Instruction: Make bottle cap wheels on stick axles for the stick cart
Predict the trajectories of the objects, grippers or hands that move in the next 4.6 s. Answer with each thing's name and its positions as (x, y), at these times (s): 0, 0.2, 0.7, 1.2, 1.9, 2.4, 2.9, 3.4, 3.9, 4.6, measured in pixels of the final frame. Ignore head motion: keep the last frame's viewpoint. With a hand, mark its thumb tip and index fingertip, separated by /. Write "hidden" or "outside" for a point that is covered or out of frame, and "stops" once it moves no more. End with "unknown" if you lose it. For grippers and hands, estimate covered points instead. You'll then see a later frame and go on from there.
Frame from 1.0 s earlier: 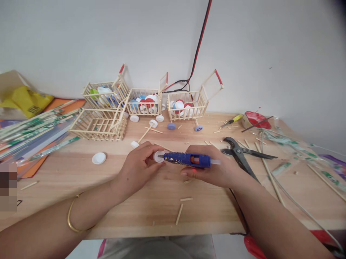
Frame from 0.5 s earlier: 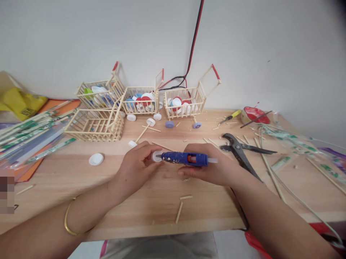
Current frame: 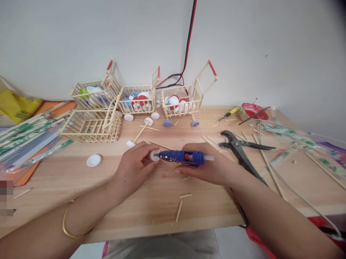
right hand: (177, 170)/(189, 166) (177, 170)/(189, 167) (176, 169)/(188, 167) (177, 170)/(188, 168) (175, 171)/(181, 169) (177, 171)/(185, 170) (175, 171)/(178, 169) (175, 171)/(179, 170) (175, 171)/(179, 170) (175, 171)/(176, 168)

